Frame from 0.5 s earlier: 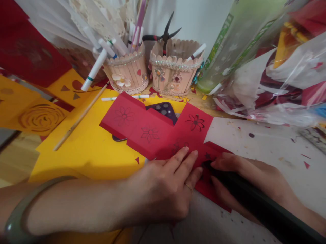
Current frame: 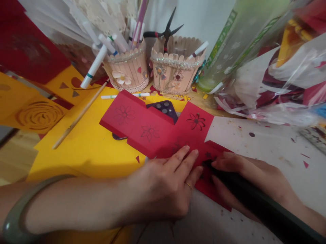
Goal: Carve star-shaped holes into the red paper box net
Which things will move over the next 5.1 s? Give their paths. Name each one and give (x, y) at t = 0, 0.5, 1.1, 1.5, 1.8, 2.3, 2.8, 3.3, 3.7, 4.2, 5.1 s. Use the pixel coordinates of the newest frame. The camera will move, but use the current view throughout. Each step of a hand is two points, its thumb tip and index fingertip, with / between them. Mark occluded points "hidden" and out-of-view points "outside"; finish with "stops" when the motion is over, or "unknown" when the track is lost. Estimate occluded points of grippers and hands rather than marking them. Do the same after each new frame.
red paper box net: (174, 146) (173, 147) (174, 147) (174, 146) (174, 146) (173, 146) (173, 146) (173, 146) (177, 146) (180, 155) (187, 176)
black carving knife: (265, 206) (271, 202) (268, 203) (268, 202) (268, 202) (268, 199) (271, 185) (271, 180) (303, 171) outside hidden
left hand: (192, 181)/(201, 168) (190, 181)/(201, 167) (189, 181)/(201, 167) (189, 181)/(201, 168) (188, 182)/(201, 167) (189, 182)/(201, 168) (188, 180)/(202, 167) (189, 180)/(201, 167) (188, 167)/(198, 162) (177, 141)/(194, 113) (173, 140)/(172, 114)
right hand: (217, 171)/(217, 173) (218, 172)/(219, 169) (218, 173)/(218, 170) (218, 171)/(218, 169) (218, 172)/(218, 171) (219, 175)/(220, 173) (222, 180)/(215, 178) (222, 174)/(218, 176) (226, 166)/(223, 162) (236, 174)/(231, 169) (264, 176)/(254, 169)

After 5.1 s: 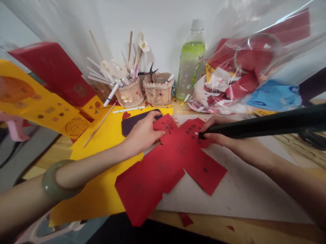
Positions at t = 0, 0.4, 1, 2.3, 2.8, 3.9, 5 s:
red paper box net: (174, 155) (182, 157) (187, 154) (189, 155) (189, 155) (197, 165) (194, 156)
black carving knife: (265, 127) (242, 123) (224, 131) (226, 135) (227, 135) (241, 132) (228, 144)
left hand: (162, 132)/(160, 116) (185, 149)/(189, 140) (183, 147)/(191, 143) (183, 149)/(191, 143) (182, 150)/(191, 143) (188, 159)/(191, 150) (185, 149)/(193, 143)
right hand: (202, 134)/(201, 134) (202, 128)/(202, 126) (197, 133)/(197, 133) (199, 136)/(198, 136) (201, 137)/(199, 136) (197, 137)/(196, 134) (201, 140)/(200, 138)

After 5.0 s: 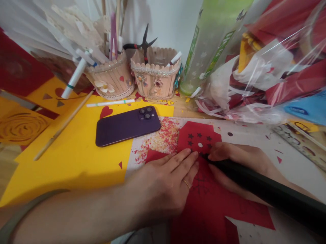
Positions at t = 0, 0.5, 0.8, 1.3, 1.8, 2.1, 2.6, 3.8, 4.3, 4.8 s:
red paper box net: (201, 192) (201, 193) (205, 193) (227, 199) (216, 196) (214, 190) stops
black carving knife: (265, 188) (266, 188) (282, 159) outside (279, 188) (272, 187) (262, 193) (265, 190) (264, 187) (264, 186)
left hand: (188, 180)/(199, 164) (187, 180)/(199, 164) (191, 190)/(196, 164) (216, 220)/(212, 182) (206, 200)/(206, 178) (202, 198)/(207, 179) (201, 195)/(209, 175) (204, 200)/(205, 178) (205, 200)/(206, 176) (202, 198)/(205, 176)
right hand: (212, 163)/(214, 164) (214, 165)/(216, 166) (220, 152)/(225, 150) (234, 155)/(237, 148) (218, 165)/(217, 164) (216, 164)/(215, 165) (213, 166)/(216, 169) (216, 164)/(216, 165) (215, 165)/(216, 166) (215, 162)/(216, 163)

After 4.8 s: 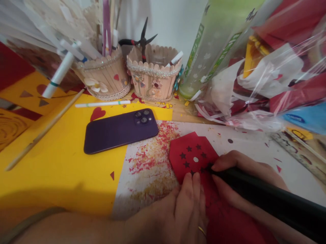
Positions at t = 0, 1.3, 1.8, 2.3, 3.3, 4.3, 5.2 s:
red paper box net: (213, 205) hidden hidden hidden outside hidden hidden
black carving knife: (267, 200) outside (269, 175) (297, 204) hidden hidden hidden
left hand: (201, 212)/(205, 187) (188, 177)/(187, 170) unknown
right hand: (216, 172)/(217, 173) (277, 146)/(266, 138) (272, 143)/(248, 131) unknown

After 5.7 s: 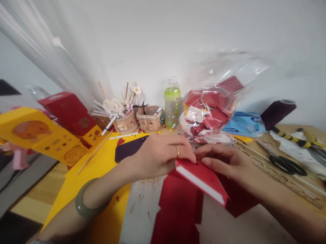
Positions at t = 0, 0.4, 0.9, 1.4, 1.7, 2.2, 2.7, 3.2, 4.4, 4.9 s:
red paper box net: (192, 184) (192, 167) (193, 168) (194, 169) (194, 169) (194, 170) (194, 170) (194, 169) (195, 171) (197, 171)
left hand: (192, 158)/(195, 168) (181, 181)/(190, 185) (182, 180)/(191, 185) (188, 179)/(192, 175) (188, 179)/(193, 174) (188, 182)/(194, 175) (186, 180)/(192, 176) (186, 183)/(189, 178) (186, 183)/(190, 179) (187, 184)/(194, 183)
right hand: (199, 157)/(192, 157) (203, 163)/(199, 152) (203, 161)/(198, 156) (203, 161)/(200, 159) (203, 163)/(198, 158) (205, 164)/(200, 160) (207, 161)/(200, 157) (204, 164)/(202, 163) (204, 156)/(202, 156) (203, 154)/(208, 165)

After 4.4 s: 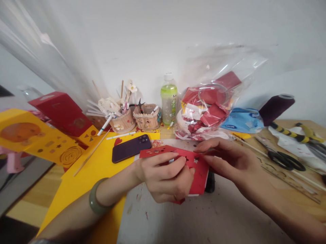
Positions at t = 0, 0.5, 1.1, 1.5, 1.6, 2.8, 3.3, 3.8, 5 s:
red paper box net: (193, 169) (195, 170) (193, 170) (185, 151) (185, 151) (192, 150) (193, 158) (194, 163) (194, 158)
left hand: (183, 182)/(187, 178) (184, 184)/(191, 182) (181, 166)/(188, 170) (159, 134)/(157, 136) (157, 132)/(155, 134) (195, 153)/(190, 144) (197, 158)/(192, 150) (198, 162)/(197, 156) (200, 165)/(200, 150)
right hand: (201, 154)/(199, 154) (200, 153)/(205, 163) (202, 165)/(194, 144) (202, 153)/(202, 135) (204, 152)/(203, 134) (206, 154)/(205, 147) (204, 155)/(203, 148) (212, 168)/(204, 154) (216, 172)/(204, 158)

